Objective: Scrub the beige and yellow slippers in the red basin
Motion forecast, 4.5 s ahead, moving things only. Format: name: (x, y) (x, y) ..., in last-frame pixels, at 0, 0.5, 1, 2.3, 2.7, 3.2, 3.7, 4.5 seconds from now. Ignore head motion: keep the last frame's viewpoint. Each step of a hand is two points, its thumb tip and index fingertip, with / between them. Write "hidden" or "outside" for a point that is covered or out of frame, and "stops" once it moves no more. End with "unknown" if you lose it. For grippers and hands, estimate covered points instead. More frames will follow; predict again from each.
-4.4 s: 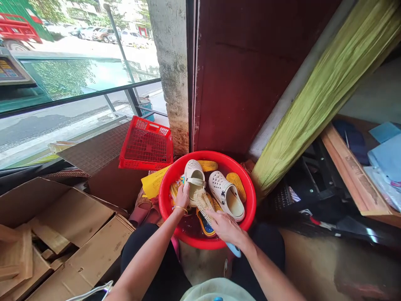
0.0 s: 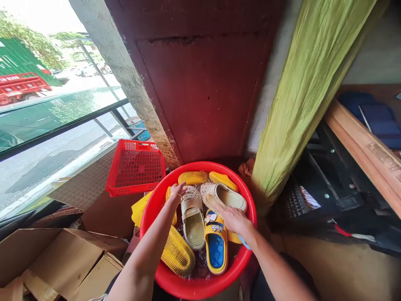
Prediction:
scrub brush with blue handle: (224, 216) (224, 215) (225, 216) (179, 234) (203, 218) (204, 226) (199, 229) (205, 237)
yellow slipper with green cartoon: (193, 177) (193, 177) (190, 182) hidden (181, 221) (173, 214) (174, 208) (187, 210)
left hand: (188, 181)/(184, 182) (188, 176)/(185, 181) (186, 189)/(184, 179) unknown
right hand: (229, 220)/(215, 204) (229, 218)/(214, 202) (228, 219)/(215, 205) (196, 248)/(178, 234) (211, 228)/(200, 211) (217, 235)/(207, 225) (196, 237)/(190, 224) (193, 226)/(189, 223)

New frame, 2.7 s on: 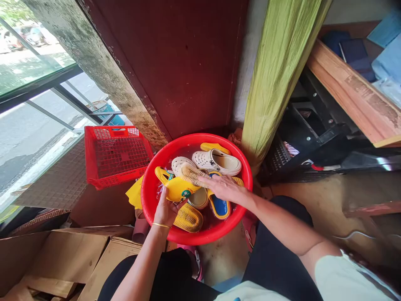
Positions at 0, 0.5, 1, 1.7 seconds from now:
scrub brush with blue handle: (204, 180) (206, 186) (202, 190) (208, 194)
yellow slipper with green cartoon: (182, 189) (172, 186) (172, 179) (186, 178)
left hand: (166, 187)/(173, 184) (150, 180)/(158, 182) (149, 177)/(163, 173) (176, 173)/(190, 172)
right hand: (213, 186)/(199, 175) (219, 190)/(209, 185) (200, 196)/(192, 188) (196, 188)/(191, 187)

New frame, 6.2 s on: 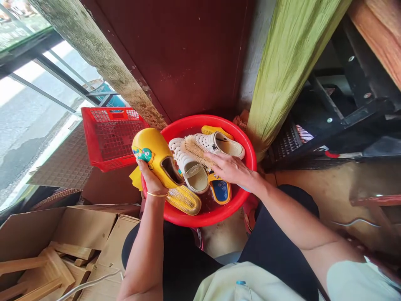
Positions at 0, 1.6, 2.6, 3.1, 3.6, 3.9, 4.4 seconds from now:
scrub brush with blue handle: (208, 159) (214, 198) (219, 163) (224, 147) (216, 172) (211, 169) (203, 176)
yellow slipper with green cartoon: (157, 156) (161, 158) (164, 156) (199, 153) (203, 148) stops
left hand: (134, 161)/(165, 152) (138, 165)/(153, 155) (148, 154)/(164, 147) (196, 155)/(192, 150) (187, 167)/(177, 161) (193, 173)/(186, 166) (175, 169)/(168, 165)
right hand: (214, 167)/(203, 156) (212, 199)/(196, 187) (222, 168)/(213, 156) (220, 154)/(217, 139) (214, 174)/(207, 163) (213, 174)/(206, 164) (209, 184)/(198, 172)

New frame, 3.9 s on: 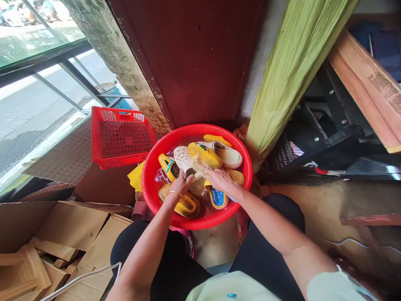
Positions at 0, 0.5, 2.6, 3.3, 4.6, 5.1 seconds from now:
scrub brush with blue handle: (210, 174) (202, 179) (218, 178) (227, 171) (221, 197) (216, 186)
yellow slipper with teal insole: (168, 166) (164, 164) (172, 176) (191, 187) (191, 182) (183, 189)
left hand: (192, 176)/(186, 170) (175, 171)/(169, 167) (170, 184)/(170, 173) (191, 190)/(187, 188) (191, 193)/(190, 189) (193, 197)/(192, 175)
right hand: (211, 178)/(205, 169) (207, 187)/(197, 175) (225, 190)/(217, 179) (234, 173)/(226, 168) (224, 201)/(218, 197) (219, 194)/(212, 184)

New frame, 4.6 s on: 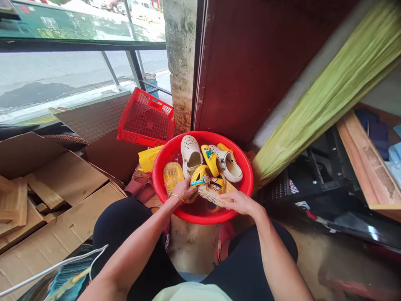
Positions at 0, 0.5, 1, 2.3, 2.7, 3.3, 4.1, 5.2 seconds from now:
scrub brush with blue handle: (221, 201) (221, 188) (210, 182) (212, 177) (213, 170) (223, 173) (213, 170) (206, 178)
yellow slipper with teal insole: (199, 178) (197, 179) (199, 182) hidden (196, 184) (196, 177) (190, 179) (185, 183)
left hand: (194, 189)/(193, 185) (199, 189)/(202, 172) (200, 196)/(204, 181) unknown
right hand: (224, 204)/(217, 200) (222, 196)/(217, 186) (216, 192)/(208, 180) (219, 188)/(211, 177) (219, 181)/(216, 172) (224, 180)/(222, 171) (218, 182)/(213, 171) (209, 188)/(204, 178)

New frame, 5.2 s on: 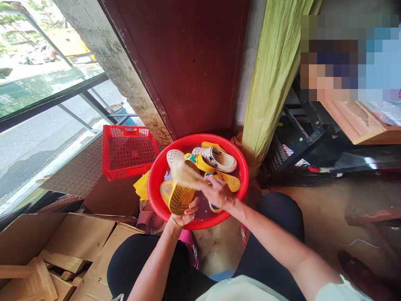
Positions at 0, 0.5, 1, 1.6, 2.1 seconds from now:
scrub brush with blue handle: (197, 181) (203, 172) (229, 154) (217, 160) (210, 178)
yellow slipper with teal insole: (181, 195) (187, 194) (191, 151) (197, 161) (180, 172)
left hand: (193, 196)/(190, 202) (193, 198)/(193, 203) (193, 155)/(192, 160) (212, 167)/(200, 164) (181, 184)/(177, 177)
right hand: (204, 189)/(195, 183) (210, 179)/(203, 171) (228, 158)/(225, 150) (218, 168)/(214, 160) (213, 184)/(207, 176)

